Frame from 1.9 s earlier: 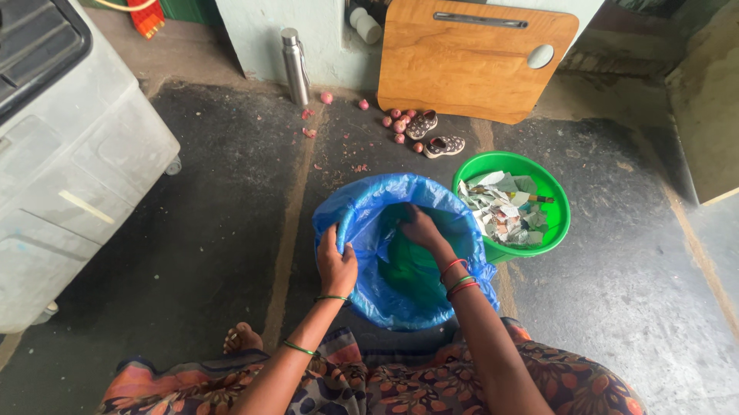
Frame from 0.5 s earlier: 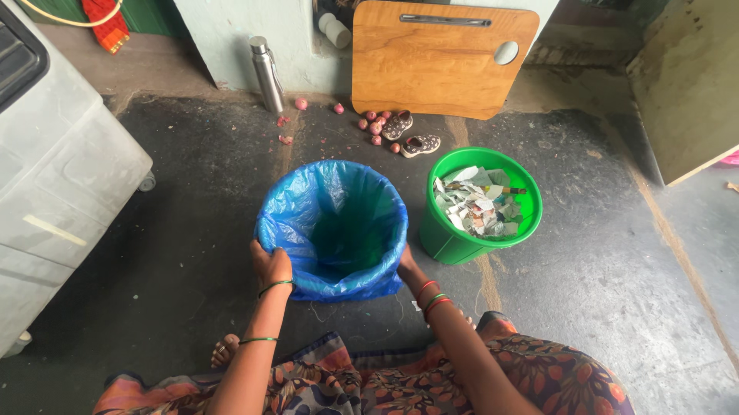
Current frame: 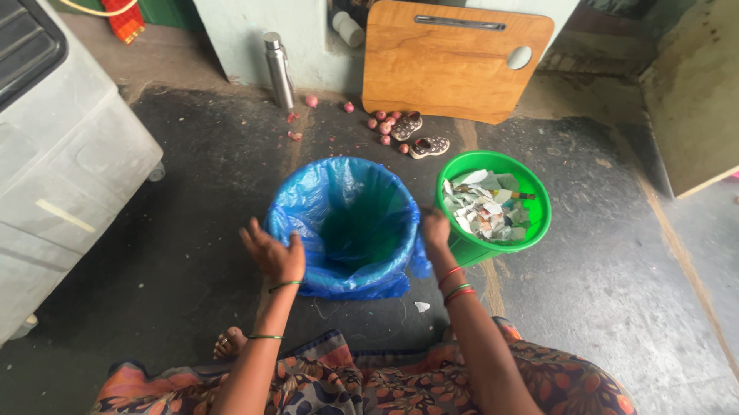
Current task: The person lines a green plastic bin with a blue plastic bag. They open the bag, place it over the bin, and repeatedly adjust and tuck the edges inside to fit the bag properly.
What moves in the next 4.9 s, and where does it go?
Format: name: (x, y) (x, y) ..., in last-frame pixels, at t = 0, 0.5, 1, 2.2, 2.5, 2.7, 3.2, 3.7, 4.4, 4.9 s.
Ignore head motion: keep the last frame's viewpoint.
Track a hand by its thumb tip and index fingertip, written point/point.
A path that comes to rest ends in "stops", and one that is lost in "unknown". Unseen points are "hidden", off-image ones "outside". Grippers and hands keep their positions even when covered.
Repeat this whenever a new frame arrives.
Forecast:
green plastic bin: (346, 229) (334, 232) (347, 228) (348, 237) (357, 247) (363, 249) (361, 239) (354, 241) (343, 256) (339, 256)
blue plastic bag: (344, 228) (330, 231) (342, 228) (346, 236) (355, 246) (362, 248) (358, 238) (351, 238) (341, 254) (338, 254)
left hand: (294, 232)/(252, 217) (392, 276)/(379, 268) (370, 276)/(373, 272) (293, 274)/(278, 258) (259, 242)/(262, 233) (293, 256)/(298, 244) (256, 220)/(251, 214) (301, 234)/(291, 218) (319, 245)/(321, 217) (321, 249)/(329, 221)
right hand: (427, 212)/(423, 205) (396, 208)/(402, 188) (403, 208)/(411, 191) (397, 214)/(411, 197) (408, 216)/(412, 205) (409, 216)/(414, 202) (412, 216)/(419, 201) (408, 214)/(414, 200) (343, 234)/(331, 202) (356, 223)/(347, 214)

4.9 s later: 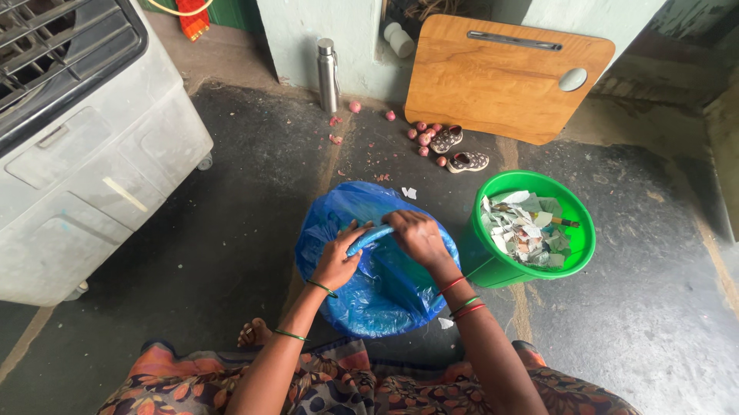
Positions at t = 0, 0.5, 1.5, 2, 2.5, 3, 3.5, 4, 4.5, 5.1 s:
green plastic bin: (376, 261) (377, 261) (396, 269) (392, 263) (389, 261) (394, 273) (392, 252) (397, 257) (417, 289) (407, 286)
blue plastic bag: (374, 258) (373, 259) (397, 265) (392, 258) (390, 258) (394, 269) (393, 254) (394, 258) (415, 283) (408, 276)
left hand: (358, 251)/(369, 225) (345, 247)/(352, 220) (368, 238)/(370, 210) (352, 227)/(350, 212) (338, 226)/(331, 214) (378, 257)/(375, 201) (357, 245)/(369, 219) (366, 242)/(369, 221) (377, 247)/(371, 238) (370, 245)/(366, 229)
right hand: (395, 231)/(388, 220) (417, 225)/(427, 221) (388, 234)/(377, 217) (405, 218)/(406, 207) (419, 216)/(425, 208) (385, 247)/(383, 234) (391, 241)/(381, 223) (420, 247)/(412, 216) (438, 241)/(432, 225) (406, 241)/(398, 222)

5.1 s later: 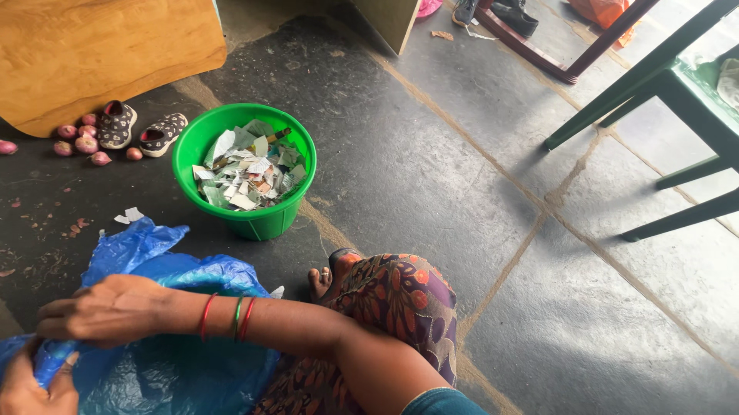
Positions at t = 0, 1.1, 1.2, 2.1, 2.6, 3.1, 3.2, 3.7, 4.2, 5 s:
green plastic bin: (162, 352) (139, 365) (138, 369) (110, 397) (89, 397) (79, 397) (74, 399) (86, 382) (83, 375) (104, 369)
blue plastic bag: (152, 344) (129, 365) (127, 369) (98, 401) (83, 400) (73, 400) (67, 400) (74, 384) (69, 377) (105, 375)
left hand: (75, 360)/(45, 353) (30, 373)/(16, 372) (32, 382)/(16, 384) outside outside outside outside (28, 402)/outside outside outside
right hand: (85, 335)/(42, 333) (100, 297)/(98, 283) (92, 304)/(86, 291) (34, 352)/outside (50, 319)/(42, 297) (50, 313)/(41, 291) (45, 319)/(32, 303) (45, 385)/outside (69, 310)/(46, 304) (104, 291)/(87, 268)

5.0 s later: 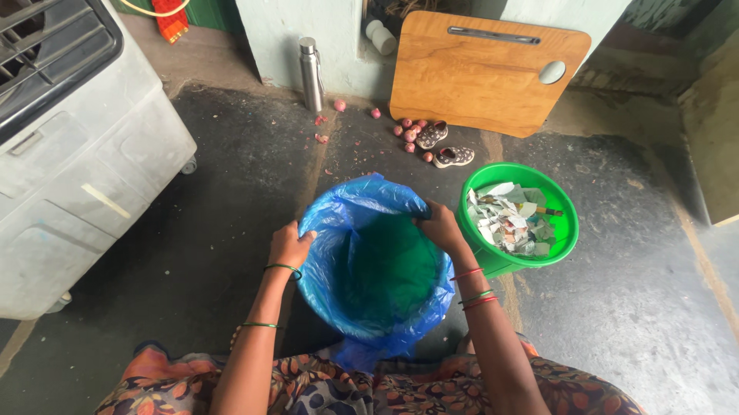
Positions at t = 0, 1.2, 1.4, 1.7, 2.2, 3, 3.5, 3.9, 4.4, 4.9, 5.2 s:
green plastic bin: (376, 261) (349, 263) (336, 258) (351, 256) (359, 267) (353, 267) (352, 265) (350, 268) (353, 267) stops
blue plastic bag: (374, 264) (349, 263) (336, 258) (351, 256) (361, 261) stops
left hand: (313, 232)/(303, 231) (299, 216)/(284, 218) (286, 219)/(271, 224) (304, 218)/(279, 213) (353, 235)/(347, 194) (319, 224)/(316, 214) (322, 228)/(320, 215) (320, 229)/(320, 214) (331, 235)/(332, 219) (333, 242)/(340, 225) (336, 239)/(339, 223)
right hand: (415, 220)/(417, 201) (393, 231)/(403, 218) (391, 233)/(403, 222) (400, 217)/(410, 209) (376, 233)/(367, 219) (418, 211)/(419, 211) (400, 224)/(393, 217) (406, 251)/(395, 232) (395, 206)/(396, 185) (395, 223)/(397, 216) (392, 213)/(395, 207)

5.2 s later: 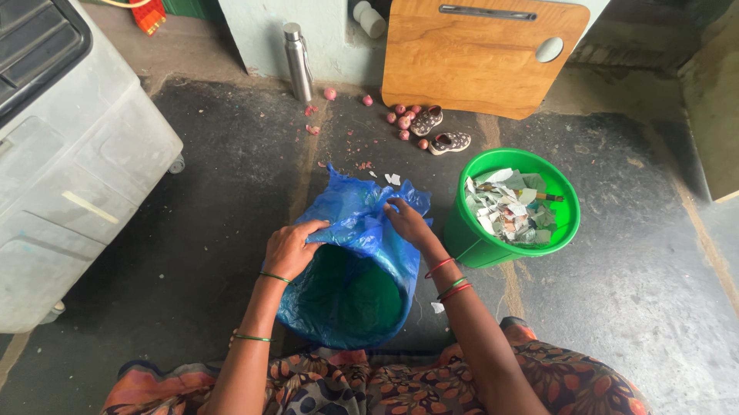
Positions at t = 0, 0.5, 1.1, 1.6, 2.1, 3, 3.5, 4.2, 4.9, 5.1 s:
left hand: (326, 240)/(328, 223) (327, 249)/(336, 229) (327, 239)/(325, 221) (335, 257)/(368, 239) (336, 270)/(367, 253) (339, 271)/(370, 254) (333, 261)/(364, 242) (346, 270)/(370, 247) (303, 225)/(299, 219) (300, 226)/(296, 220)
right hand: (385, 207)/(388, 200) (371, 214)/(366, 209) (396, 202)/(392, 202) (358, 219)/(347, 221) (381, 209)/(374, 207) (386, 204)/(372, 208) (401, 196)/(385, 194) (401, 198)/(381, 200) (407, 180)/(378, 194) (402, 222)/(387, 219)

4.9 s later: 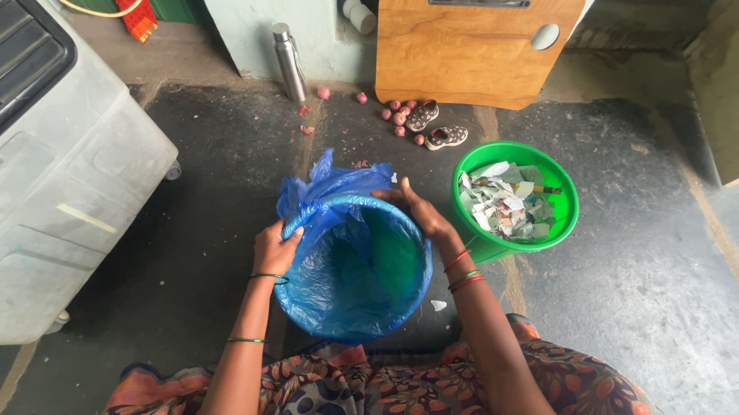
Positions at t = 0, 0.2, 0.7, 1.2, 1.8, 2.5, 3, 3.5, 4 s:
green plastic bin: (353, 267) (351, 270) (350, 255) (338, 240) (367, 241) (364, 238) (391, 249) (401, 252) (385, 250)
blue plastic bag: (350, 258) (349, 262) (348, 252) (334, 240) (366, 246) (362, 244) (384, 249) (396, 249) (382, 249)
left hand: (302, 229)/(298, 222) (299, 229)/(295, 224) (289, 229)/(285, 221) (277, 229)/(272, 229) (304, 219)/(291, 218) (387, 288)/(383, 286) (399, 314)/(402, 314) (400, 321)/(404, 317) (406, 323)/(402, 319)
right hand: (405, 180)/(377, 195) (403, 223)/(388, 220) (422, 175)/(402, 178) (390, 202)/(398, 186) (421, 202)/(430, 190) (418, 201)/(431, 181) (376, 254)/(371, 227) (383, 249)/(382, 244) (364, 266)/(352, 249)

